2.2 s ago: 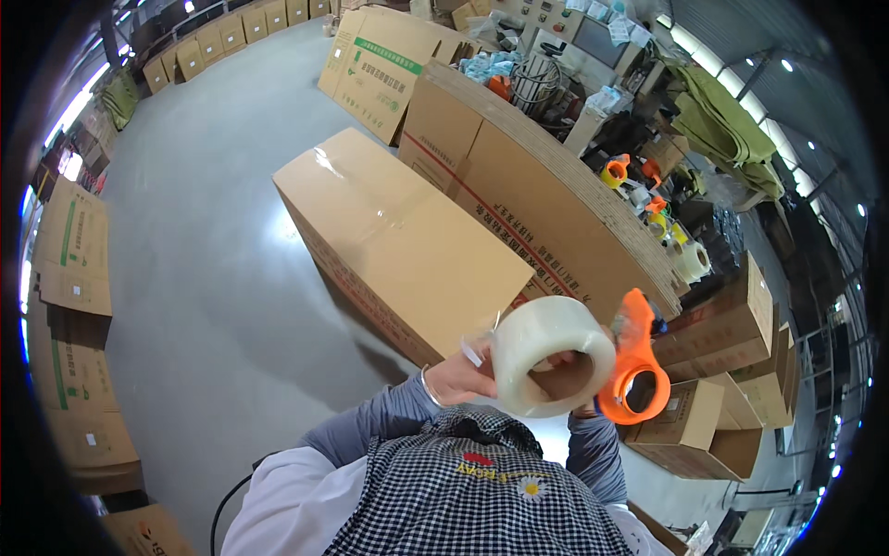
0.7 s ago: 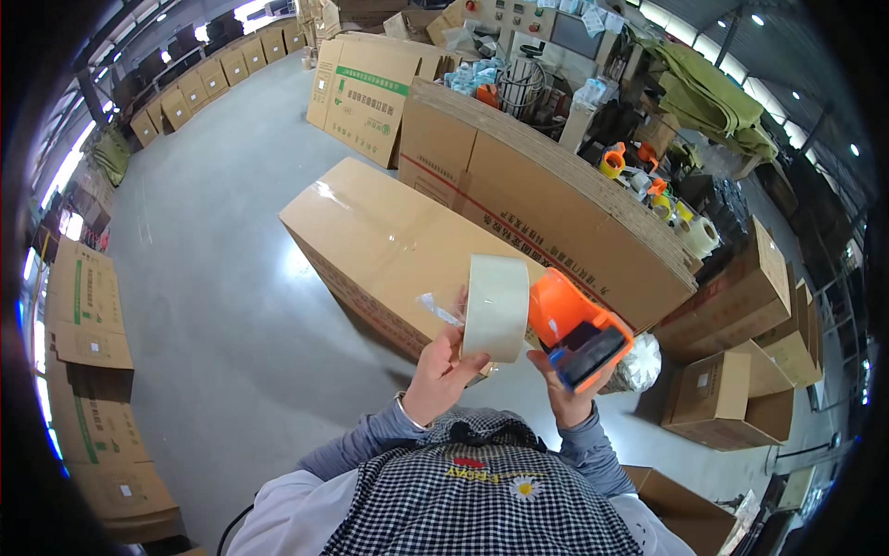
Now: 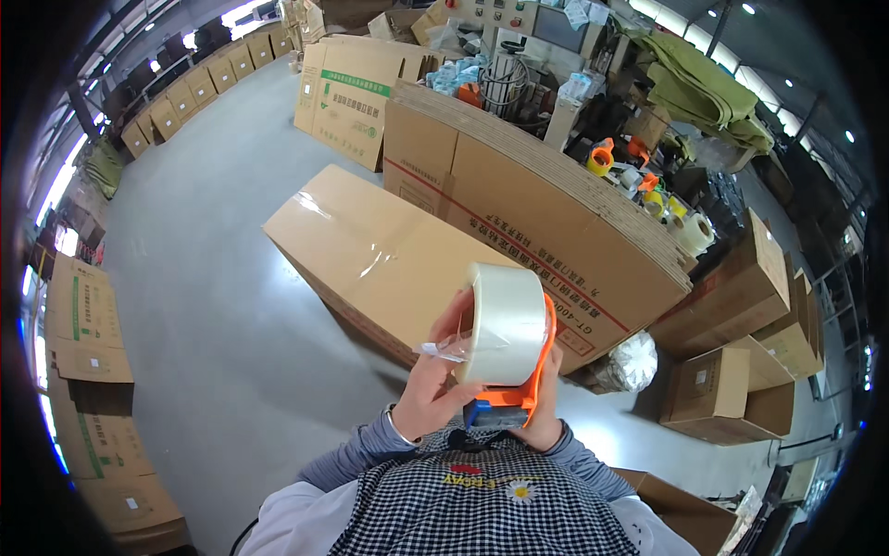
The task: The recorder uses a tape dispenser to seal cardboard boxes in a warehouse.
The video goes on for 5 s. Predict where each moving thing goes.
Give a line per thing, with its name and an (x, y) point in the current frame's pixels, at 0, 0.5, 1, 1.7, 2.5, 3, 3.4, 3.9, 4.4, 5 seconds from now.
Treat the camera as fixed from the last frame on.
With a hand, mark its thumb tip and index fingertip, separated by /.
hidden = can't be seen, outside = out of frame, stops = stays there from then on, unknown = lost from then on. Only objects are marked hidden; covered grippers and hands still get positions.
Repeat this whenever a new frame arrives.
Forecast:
clear packing tape roll: (503, 325) (505, 334) (506, 328) (492, 297) (407, 233) (399, 238) hidden hidden hidden hidden
orange and blue tape dispenser: (521, 382) (522, 376) (520, 362) (507, 328) (414, 257) (407, 256) (373, 246) (347, 233) (356, 243) (353, 239)
left hand: (476, 386)/(488, 337) (496, 326)/(487, 274) (517, 310)/(521, 289) (443, 231)/(436, 227) (380, 189)/(377, 189) (335, 174)/(331, 178) (276, 159)/(271, 160) (293, 189)/(289, 190) (302, 243)/(300, 244) (315, 203)/(309, 212)
right hand: (484, 392)/(518, 339) (522, 387)/(524, 351) (542, 374)/(525, 343) (514, 342)/(509, 311) (406, 262)/(421, 246) (406, 272)/(419, 251) (369, 251)/(381, 243) (343, 231)/(360, 234) (350, 241)/(367, 243) (346, 236)/(363, 242)

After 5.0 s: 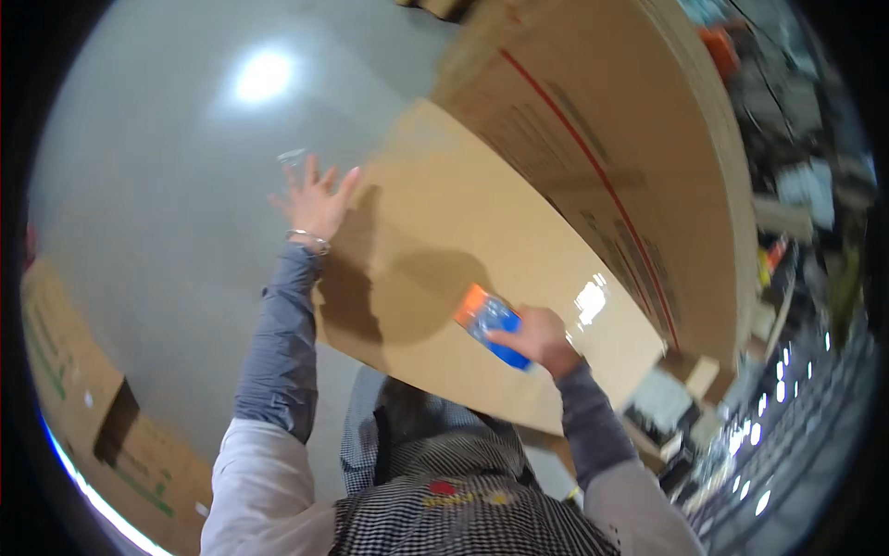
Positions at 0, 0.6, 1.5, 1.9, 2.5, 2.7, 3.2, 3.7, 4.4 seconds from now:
orange and blue tape dispenser: (495, 327) (611, 386) (647, 414) (597, 390) (565, 370) (594, 435) (507, 546) outside (583, 518)
cardboard box with red print: (472, 271) (472, 271) (472, 271) (472, 271) (408, 273) (509, 309) (535, 442) outside hidden
left hand: (352, 177)/(328, 175) (336, 166)/(302, 157) (569, 324)/(581, 299) (563, 326)/(571, 301) (261, 199)/(245, 194) (302, 169)/(264, 182) (552, 286)/(520, 256) (514, 460)/(521, 457) (482, 439)/(487, 430)
right hand: (488, 335)/(509, 325) (607, 390)/(616, 376) (642, 415)/(646, 402) (602, 375)/(605, 373) (583, 406)/(583, 403) (574, 432)/(577, 429) (498, 543)/(497, 543) outside (570, 519)/(583, 517)

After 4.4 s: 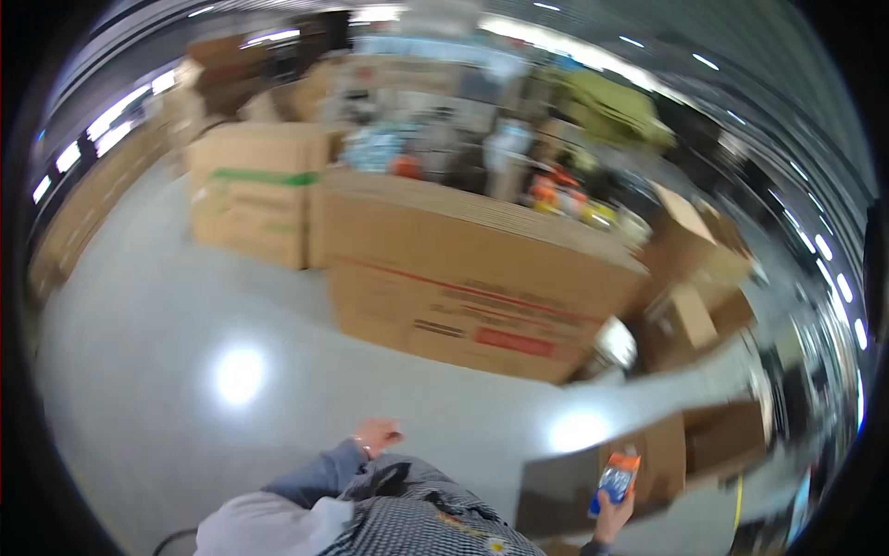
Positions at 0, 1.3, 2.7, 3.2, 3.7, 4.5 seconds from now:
orange and blue tape dispenser: (615, 481) (287, 310) (222, 314) (210, 351) (209, 316) (220, 215)
left hand: (390, 442)/(393, 435) (241, 389)/(241, 396) (223, 383)/(229, 391) (224, 429)/(226, 434) (157, 409)/(161, 411) (145, 274)/(154, 274)
right hand: (598, 492)/(618, 481) (297, 316)/(294, 305) (240, 318)/(236, 319) (224, 347)/(218, 345) (212, 324)/(218, 313) (218, 218)/(227, 214)

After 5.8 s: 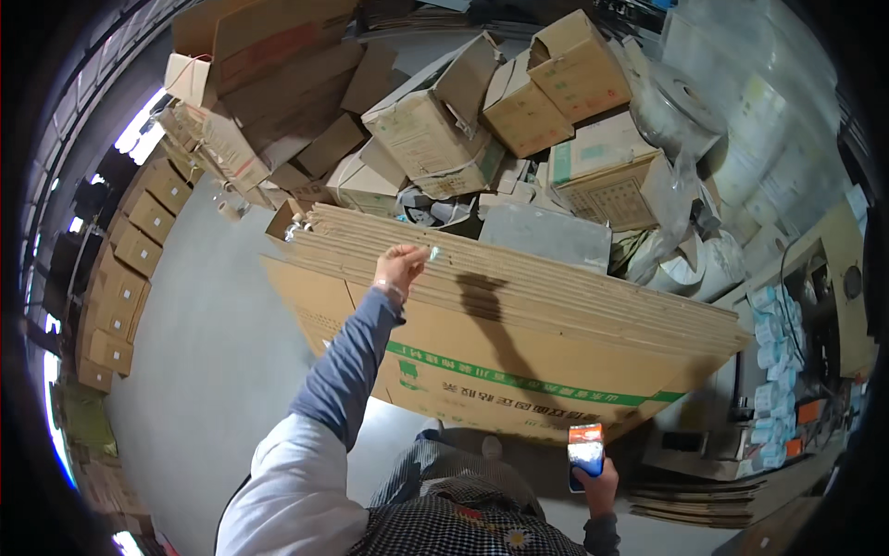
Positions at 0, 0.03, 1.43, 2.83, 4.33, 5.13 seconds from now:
clear packing tape roll: hidden hidden hidden (515, 334) outside (508, 480)
orange and blue tape dispenser: (585, 456) (585, 459) (523, 471) (503, 353) outside (491, 485)
cardboard box with green print: (486, 364) (486, 364) (486, 364) (451, 359) (394, 520) (396, 517)
left hand: (421, 253)/(421, 252) (420, 240)/(420, 242) (437, 245)/(437, 206) (440, 341)/(447, 313) (259, 446)/(258, 429) (316, 503)/(313, 484)
right hand: (576, 472)/(593, 462) (575, 474)/(593, 464) (509, 487)/(532, 477) (506, 378)/(520, 353) outside (491, 504)/(507, 484)

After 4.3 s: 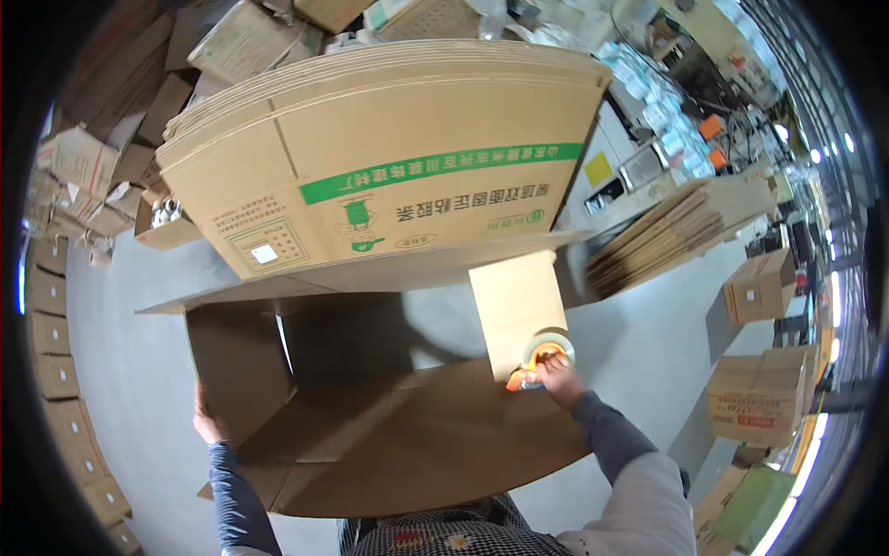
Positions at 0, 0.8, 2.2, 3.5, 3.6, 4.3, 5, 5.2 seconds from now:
clear packing tape roll: (549, 354) (461, 215) (379, 358) hidden hidden (419, 489) hidden hidden
orange and blue tape dispenser: (533, 373) (449, 235) (384, 382) (414, 387) (418, 403) (396, 475) (314, 428) (287, 410)
cardboard box with green print: (389, 389) (389, 390) (334, 343) (392, 367) (392, 368) (381, 349) stops
left hand: (211, 403)/(199, 380) (303, 428)/(286, 407) (360, 355)/(372, 357) (389, 387)/(379, 353) (389, 386)/(379, 351) (368, 395)/(365, 369) (275, 406)/(293, 403) (259, 391)/(273, 387)
right hand: (544, 375)/(543, 367) (464, 262)/(464, 219) (380, 403)/(393, 382) (416, 404)/(423, 404) (418, 422)/(427, 422) (401, 467)/(410, 456) (326, 443)/(332, 423) (294, 418)/(303, 403)

